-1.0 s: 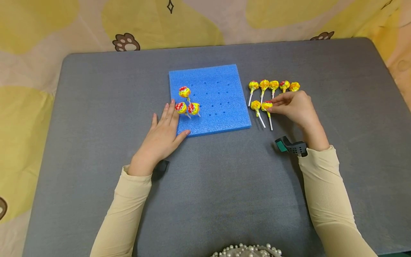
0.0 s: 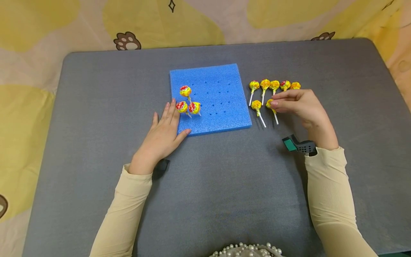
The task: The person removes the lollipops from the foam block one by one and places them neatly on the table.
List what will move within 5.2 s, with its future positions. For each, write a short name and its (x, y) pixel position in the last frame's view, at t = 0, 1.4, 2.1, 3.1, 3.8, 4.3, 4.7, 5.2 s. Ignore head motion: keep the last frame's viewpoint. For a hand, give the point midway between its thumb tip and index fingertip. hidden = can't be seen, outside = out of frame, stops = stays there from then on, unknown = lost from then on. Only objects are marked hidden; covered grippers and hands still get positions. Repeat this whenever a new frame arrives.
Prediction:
yellow wrapped lollipop: (195, 109) (195, 109) (195, 108) (197, 103) (210, 95) (226, 99) (237, 92) (269, 77)
right hand: (268, 101) (203, 107) (192, 109) (196, 104) (208, 96) (225, 100) (236, 92) (266, 77)

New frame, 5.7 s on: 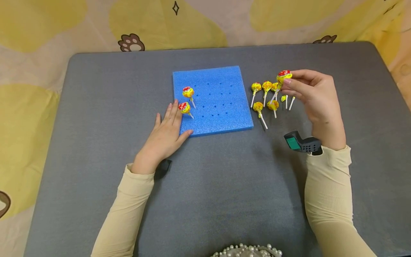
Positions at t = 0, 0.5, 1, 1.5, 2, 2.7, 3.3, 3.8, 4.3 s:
yellow wrapped lollipop: (284, 79) (290, 86) (289, 95) (284, 105) (283, 107) (281, 107) (281, 109) (281, 109) hidden
right hand: (283, 77) (291, 84) (287, 93) (282, 103) (281, 106) (284, 107) (283, 102) (263, 96) unknown

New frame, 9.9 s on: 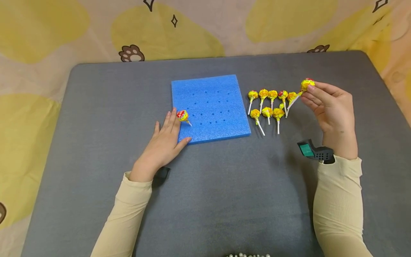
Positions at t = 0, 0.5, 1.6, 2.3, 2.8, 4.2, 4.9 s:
yellow wrapped lollipop: (308, 86) (307, 92) (300, 103) stops
right hand: (306, 84) (307, 91) (301, 98) (301, 98) (302, 98) (199, 102) (181, 118)

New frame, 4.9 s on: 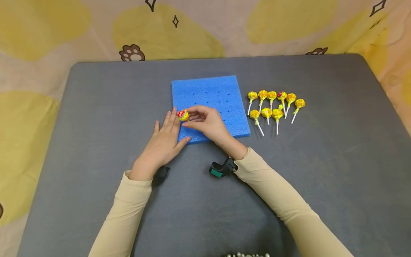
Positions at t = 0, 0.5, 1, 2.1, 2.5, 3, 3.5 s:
yellow wrapped lollipop: (184, 116) (193, 108) (197, 106) (224, 134) (248, 147) (294, 129) hidden
right hand: (181, 118) (190, 110) (194, 109) (221, 138) (244, 148) (287, 132) unknown

